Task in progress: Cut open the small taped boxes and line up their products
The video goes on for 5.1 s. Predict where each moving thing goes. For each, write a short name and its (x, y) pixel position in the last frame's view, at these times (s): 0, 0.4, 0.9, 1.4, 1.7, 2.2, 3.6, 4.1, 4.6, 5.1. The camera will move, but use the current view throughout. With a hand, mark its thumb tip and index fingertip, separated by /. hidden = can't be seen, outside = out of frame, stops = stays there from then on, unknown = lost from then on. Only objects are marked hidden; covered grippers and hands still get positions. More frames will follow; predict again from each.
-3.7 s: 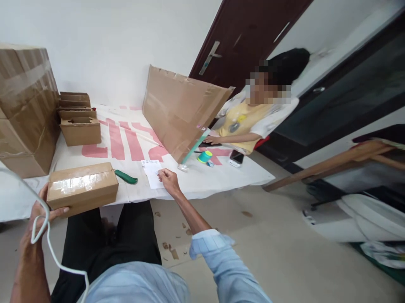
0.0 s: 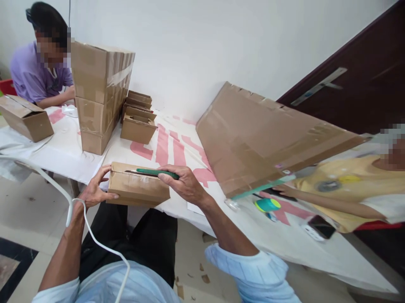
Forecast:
small taped cardboard box: (138, 186) (137, 187) (137, 184) (137, 183) (139, 182) (139, 181) (132, 186) (132, 187) (134, 185) (147, 172)
green utility knife: (155, 173) (145, 172) (153, 170) (196, 165) (168, 185) (171, 188) stops
green lidded jar: hidden hidden hidden hidden hidden (140, 179) (135, 180) (134, 180) (134, 178) (147, 162)
left hand: (119, 196)/(116, 169) (119, 196)/(116, 169) (119, 194)/(116, 168) (117, 192)/(115, 161) (117, 192)/(114, 158) (118, 189)/(114, 156) (114, 190)/(110, 159) (115, 191)/(111, 158) (115, 190)/(112, 156) (125, 182)/(120, 144)
right hand: (158, 175)/(153, 176) (147, 173)/(144, 176) (154, 172)/(156, 173) (196, 168)/(191, 169) (170, 179)/(166, 178) (150, 199)/(148, 197) (146, 186)/(142, 179) (144, 187)/(141, 178) (143, 186)/(136, 176) (158, 172)/(150, 157)

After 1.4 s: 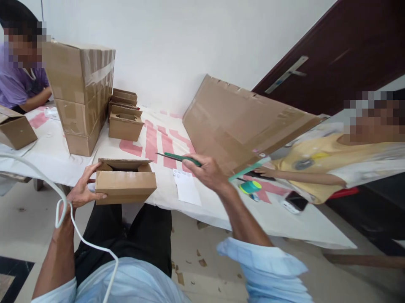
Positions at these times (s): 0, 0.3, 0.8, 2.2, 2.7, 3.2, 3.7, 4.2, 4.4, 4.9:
small taped cardboard box: (125, 183) (127, 181) (126, 180) (120, 186) (120, 187) (122, 185) (133, 171) (136, 181) (140, 177) (140, 177)
green utility knife: (180, 158) (158, 180) stops
green lidded jar: hidden hidden (128, 178) (125, 180) (124, 180) (124, 178) (134, 161) (142, 157) (143, 144) (134, 116)
left hand: (107, 194)/(103, 163) (107, 193)/(102, 160) (108, 190)/(101, 158) (105, 192)/(98, 161) (106, 193)/(99, 160) (106, 192)/(99, 158) (114, 182)/(106, 145) (114, 191)/(112, 155) (102, 159)/(102, 141) (124, 139)/(115, 118)
right hand: (181, 162)/(177, 163) (160, 174)/(156, 174) (140, 196)/(138, 194) (137, 184)/(133, 178) (135, 185)/(132, 177) (134, 185)/(126, 176) (146, 169)/(136, 155) (152, 165)/(140, 147) (159, 148)/(139, 138) (138, 126)/(137, 112)

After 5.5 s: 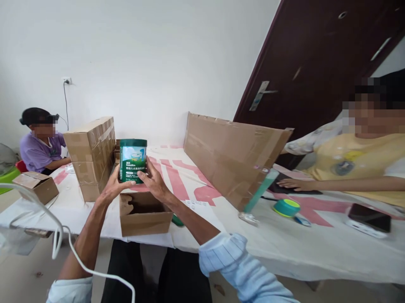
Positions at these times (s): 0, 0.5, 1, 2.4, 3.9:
small taped cardboard box: (146, 215) (146, 215) (150, 203) (129, 181) (129, 165)
green lidded jar: (133, 161) (121, 162) hidden (137, 153) (137, 153)
left hand: (136, 181)/(129, 163) (129, 178)/(121, 165) unknown
right hand: (136, 171)/(139, 153) (153, 179)/(153, 166) (164, 191)/(160, 192) (158, 174)/(155, 175) (173, 217)/(170, 213)

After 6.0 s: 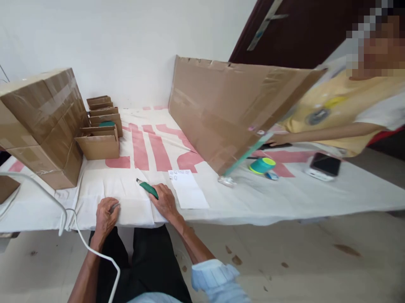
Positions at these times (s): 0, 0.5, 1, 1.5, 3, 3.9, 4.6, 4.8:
left hand: (117, 206)/(119, 204) (116, 204)/(119, 204) (121, 202)/(123, 203) (119, 204)/(122, 206) (118, 213)/(121, 210) (73, 233)/(70, 225) (101, 231)/(103, 226) (96, 231)/(98, 225)

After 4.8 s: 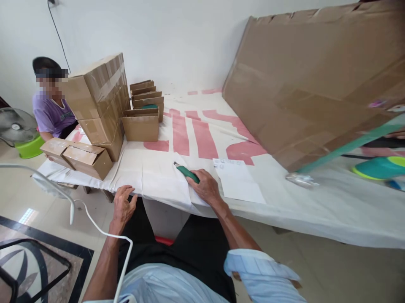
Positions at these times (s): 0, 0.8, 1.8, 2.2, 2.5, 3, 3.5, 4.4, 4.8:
small cardboard box with split tape: (87, 160) (116, 164) (145, 173) (161, 175) (162, 175) (148, 177) (144, 185) (174, 161) (170, 167)
small white sticker: hidden hidden hidden (111, 181) (111, 181) (111, 181) (132, 178) (180, 157) (215, 141)
left hand: (134, 193)/(135, 189) (129, 177)/(121, 163) (131, 186)/(124, 167) (145, 193)/(132, 168) (151, 195)/(136, 168) (155, 196)/(139, 165) (164, 194)/(147, 165) (163, 187)/(144, 166) (154, 178)/(139, 155)
right hand: (188, 177)/(188, 174) (187, 175)/(187, 173) (188, 175)/(187, 174) (193, 180)/(191, 178) (193, 180)/(190, 176) (188, 156)/(184, 154) (149, 173)/(149, 175) (140, 165)/(143, 169) (189, 138)/(184, 145)

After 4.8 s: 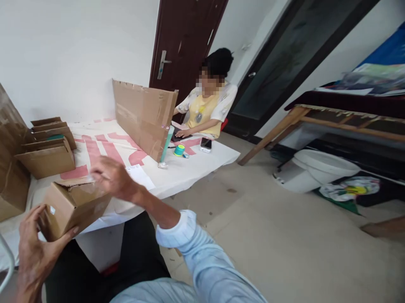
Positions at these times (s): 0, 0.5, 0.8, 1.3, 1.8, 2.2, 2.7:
small white sticker: (93, 175) (135, 169) (133, 170) (132, 171) (131, 171) stops
left hand: (71, 222)/(48, 203) (71, 224)/(45, 204) (70, 223)/(45, 203) (71, 223)/(45, 205) (70, 222)/(45, 204) (66, 223)/(45, 203) (61, 225)/(41, 209)
right hand: (88, 173)/(89, 179) (136, 169)/(136, 171) (137, 172)/(135, 174) (135, 172)/(134, 173) (135, 172)/(133, 174) (134, 173)/(132, 175) (133, 175)/(132, 176)

